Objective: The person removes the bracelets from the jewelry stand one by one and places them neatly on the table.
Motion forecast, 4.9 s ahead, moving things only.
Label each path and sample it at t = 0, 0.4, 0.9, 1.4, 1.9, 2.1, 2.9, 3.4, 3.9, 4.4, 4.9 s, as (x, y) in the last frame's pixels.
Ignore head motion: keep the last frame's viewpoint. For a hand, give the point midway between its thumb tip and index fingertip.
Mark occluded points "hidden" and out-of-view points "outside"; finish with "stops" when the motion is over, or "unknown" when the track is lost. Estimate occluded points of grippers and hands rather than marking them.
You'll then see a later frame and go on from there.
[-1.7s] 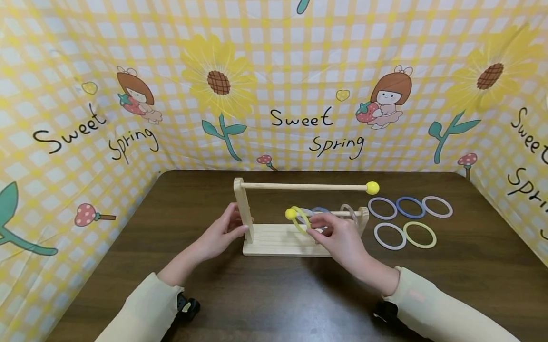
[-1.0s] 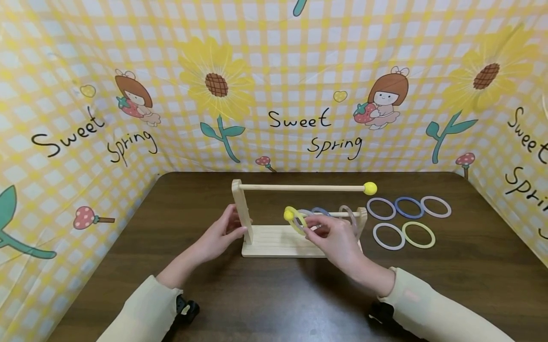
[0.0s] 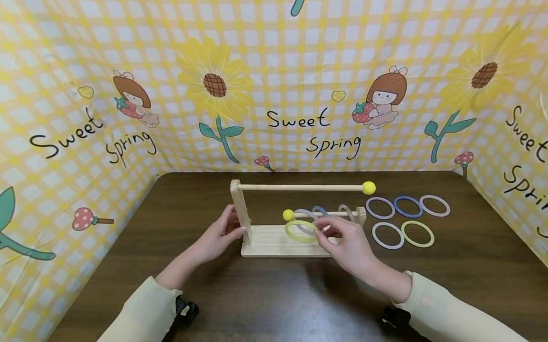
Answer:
yellow bracelet: (301, 231) (328, 236) (363, 235) (396, 222) (421, 217) (428, 216) (453, 221) (452, 229) (449, 231) stops
right hand: (306, 229) (329, 232) (363, 227) (399, 213) (424, 207) (430, 205) (450, 208) (444, 215) (440, 222) (437, 222) (432, 210)

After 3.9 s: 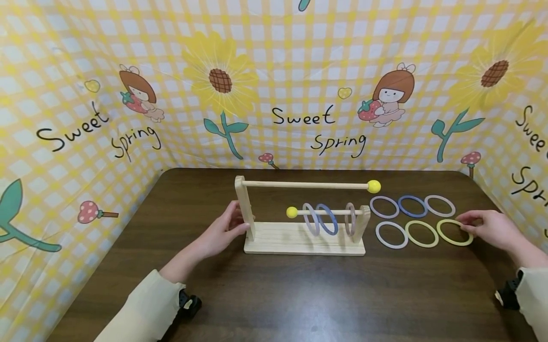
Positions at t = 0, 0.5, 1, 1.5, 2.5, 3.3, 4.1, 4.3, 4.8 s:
right hand: (445, 222) (442, 222) (438, 211) (420, 213) (360, 228) (318, 230) (303, 224) (299, 226) (297, 229)

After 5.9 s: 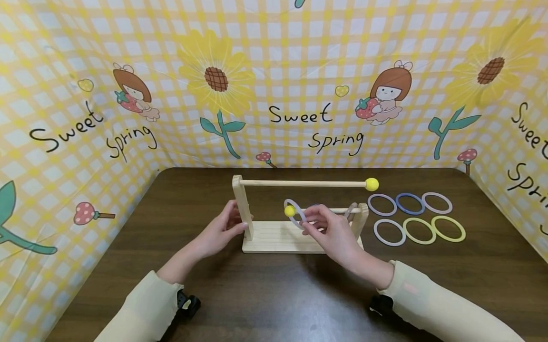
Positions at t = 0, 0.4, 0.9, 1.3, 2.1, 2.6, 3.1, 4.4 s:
pale lavender bracelet: (295, 214) (290, 218) (301, 223) (315, 223) (363, 231) (387, 228) (398, 240) (403, 263)
right hand: (292, 220) (291, 221) (302, 223) (319, 221) (367, 224) (388, 218) (394, 227) (392, 247)

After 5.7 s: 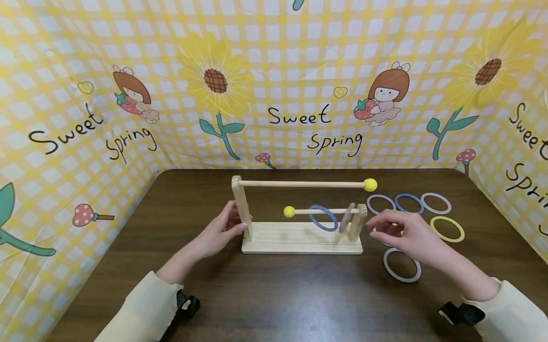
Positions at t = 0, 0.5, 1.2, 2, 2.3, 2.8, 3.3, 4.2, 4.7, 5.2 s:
blue bracelet: (324, 218) (324, 218) (324, 218) (322, 218) (320, 215) (314, 218) (317, 219) (296, 216) (292, 226) (311, 230)
right hand: (359, 230) (337, 220) (330, 219) (317, 219) (314, 218) (316, 216) (314, 216) (294, 216) (292, 218) (311, 220)

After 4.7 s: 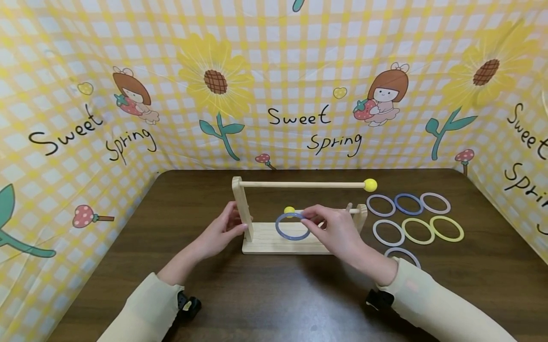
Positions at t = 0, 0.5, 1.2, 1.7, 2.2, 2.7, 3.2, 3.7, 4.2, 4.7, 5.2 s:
blue bracelet: (293, 226) (311, 230) (368, 224) (407, 227) (430, 237) (440, 244) (442, 255) (441, 261) stops
right hand: (293, 218) (312, 220) (370, 213) (406, 215) (422, 222) (430, 229) (429, 239) (424, 245) (419, 247) (415, 236) (391, 222)

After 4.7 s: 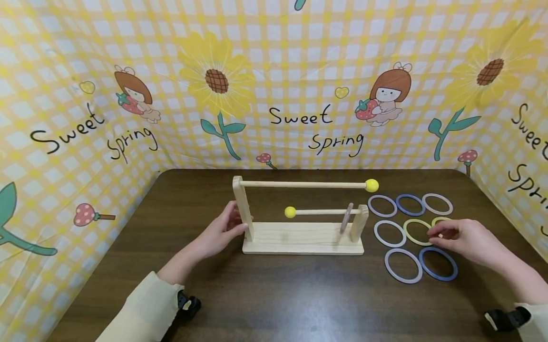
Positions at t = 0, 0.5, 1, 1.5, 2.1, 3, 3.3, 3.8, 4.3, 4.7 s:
dusty pink bracelet: (347, 219) (347, 219) (347, 219) (347, 219) (346, 219) (345, 219) (339, 217) (328, 218) (312, 216) (298, 216)
right hand: (417, 237) (393, 223) (368, 218) (348, 219) (335, 221) (330, 220) (331, 219) (325, 218) (310, 216) (297, 216)

